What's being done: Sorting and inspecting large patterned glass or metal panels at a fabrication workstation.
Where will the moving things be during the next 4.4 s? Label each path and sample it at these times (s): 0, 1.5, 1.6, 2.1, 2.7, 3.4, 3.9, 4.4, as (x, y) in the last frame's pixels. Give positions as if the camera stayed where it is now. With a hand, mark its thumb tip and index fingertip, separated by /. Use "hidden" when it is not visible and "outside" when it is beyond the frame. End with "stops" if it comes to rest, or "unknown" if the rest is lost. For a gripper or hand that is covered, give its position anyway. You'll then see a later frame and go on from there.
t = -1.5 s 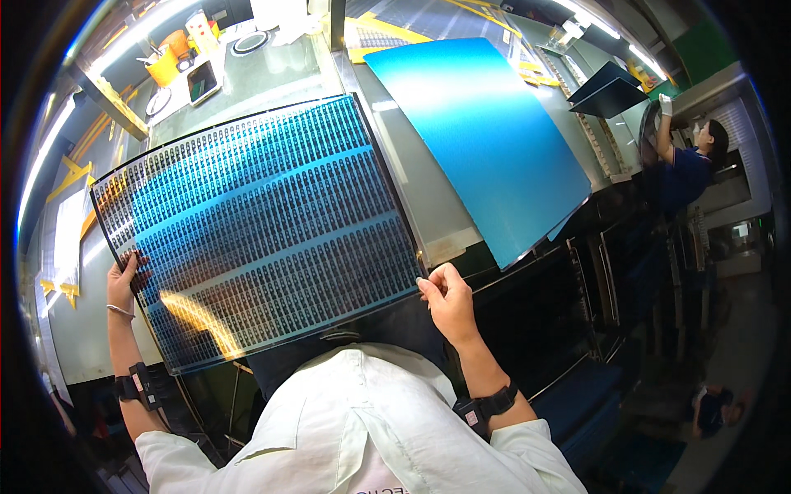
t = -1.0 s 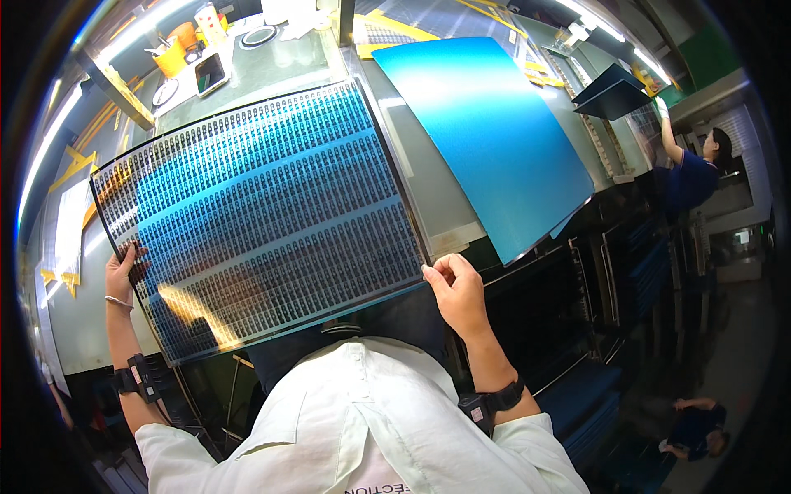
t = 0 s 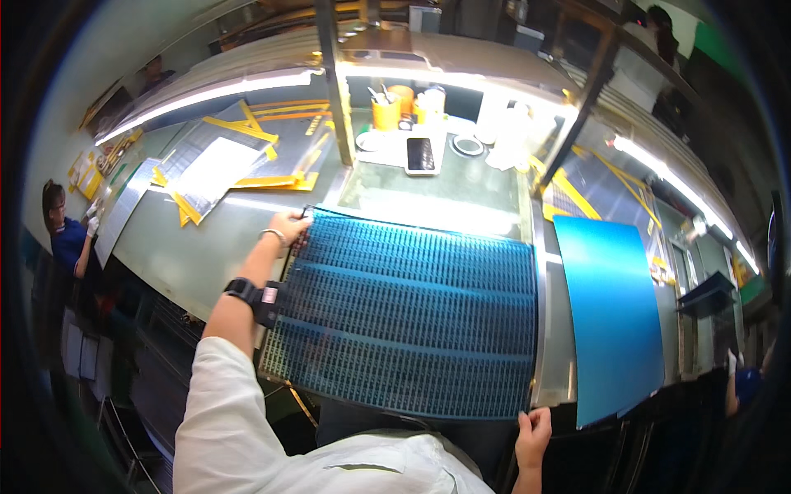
transparent film with black circuit pattern: (405, 315) (419, 309) (421, 310) (416, 309) (410, 308) hidden hidden hidden
blue coated panel: (410, 315) (410, 315) (410, 315) (410, 315) (407, 305) (431, 293) (435, 325) (461, 336)
blue coated panel: (612, 315) (612, 315) (612, 315) (612, 315) (612, 315) (612, 315) (612, 315) (603, 343)
left hand: (311, 221)/(307, 224) (334, 226)/(316, 204) (335, 225)/(315, 203) (279, 337)/(248, 314) (193, 263)/(201, 274) (338, 265)/(330, 211) (360, 310)/(345, 272) (468, 328)/(473, 287)
right hand: (524, 414)/(532, 422) (524, 264)/(535, 247) (522, 281)/(536, 261) (510, 431)/(529, 405) (582, 386)/(580, 380) (590, 222)/(579, 227) (635, 397)/(637, 416) (614, 421)/(612, 413)

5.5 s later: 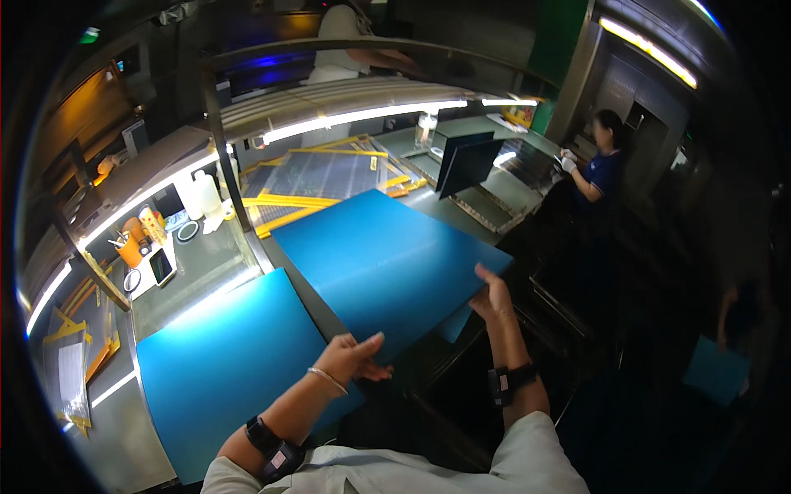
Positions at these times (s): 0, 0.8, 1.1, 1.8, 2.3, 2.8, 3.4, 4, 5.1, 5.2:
transparent film with black circuit pattern: hidden (402, 271) (372, 258) (359, 263) (356, 243) (355, 206) (368, 329) (248, 384) (234, 369) (233, 369)
blue coated panel: (386, 266) (400, 272) (371, 259) (358, 263) (367, 287) (371, 269) (373, 263) stops
left hand: (379, 334)/(378, 355) (345, 297)/(370, 291) (328, 279)/(343, 280) (311, 277)/(328, 277) (314, 273)/(338, 283) (334, 280)/(343, 292) (314, 321)/(324, 325) (147, 392)/(155, 394) (123, 364)/(127, 363) (124, 365)/(128, 363)
right hand: (484, 261)/(463, 260) (482, 379)/(467, 374) (399, 384)/(394, 359) (380, 378)/(371, 370) (441, 230)/(440, 230) (461, 260)/(450, 255) (536, 272)/(516, 251) (378, 396)/(380, 392) (367, 396)/(374, 398) (367, 396)/(374, 398)

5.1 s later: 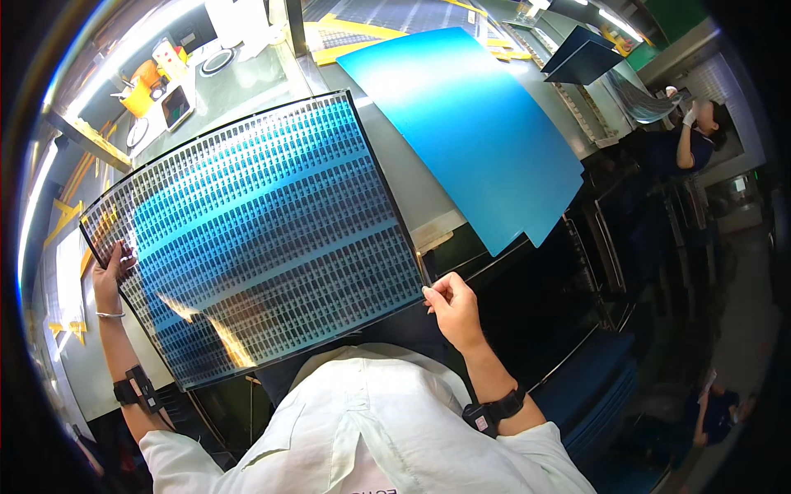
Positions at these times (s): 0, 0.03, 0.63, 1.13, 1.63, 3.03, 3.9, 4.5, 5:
blue coated panel: (274, 228) (274, 228) (274, 228) (274, 228) (274, 228) (274, 228) (264, 269) (287, 116) hidden
transparent film with black circuit pattern: (257, 237) (256, 238) (254, 253) (252, 248) (250, 245) (272, 250) (252, 279) (269, 117) hidden
left hand: (115, 247)/(120, 242) (116, 247)/(121, 242) (137, 230)/(139, 227) (147, 219)/(143, 209) (146, 227)/(147, 213) (181, 354)/(156, 346) (204, 397)/(215, 398) (133, 337)/(133, 337) (300, 220)/(326, 215)
right hand: (427, 289)/(434, 294) (427, 289)/(435, 294) (432, 288)/(441, 284) (439, 287)/(444, 278) (436, 288)/(441, 274) (436, 297)/(442, 306) (433, 252)/(426, 249) (539, 249)/(524, 211) unknown

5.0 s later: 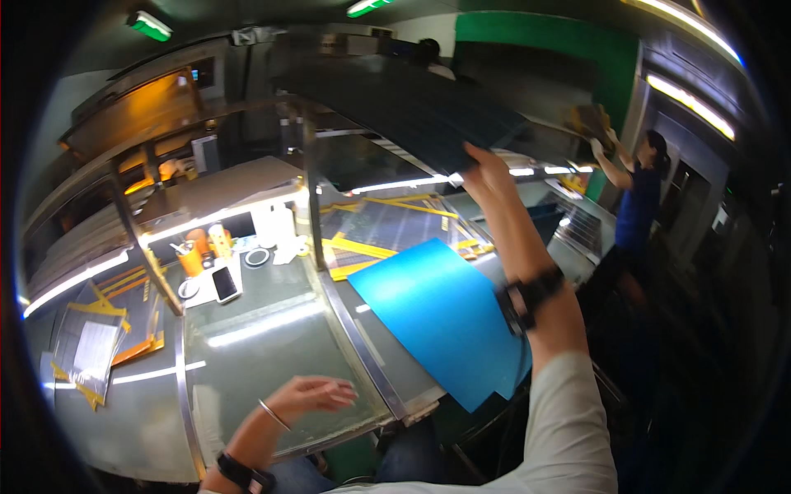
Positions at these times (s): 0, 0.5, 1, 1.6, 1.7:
blue coated panel: (439, 315) (461, 317) (437, 348) (667, 465) (681, 470)
left hand: (331, 385)/(346, 385) (461, 388)/(467, 402) (373, 439)/(379, 426) (461, 466)/(471, 453) (460, 467)/(470, 453)
right hand: (469, 143)/(466, 132) (520, 303)/(518, 314) (542, 340)/(545, 344) unknown

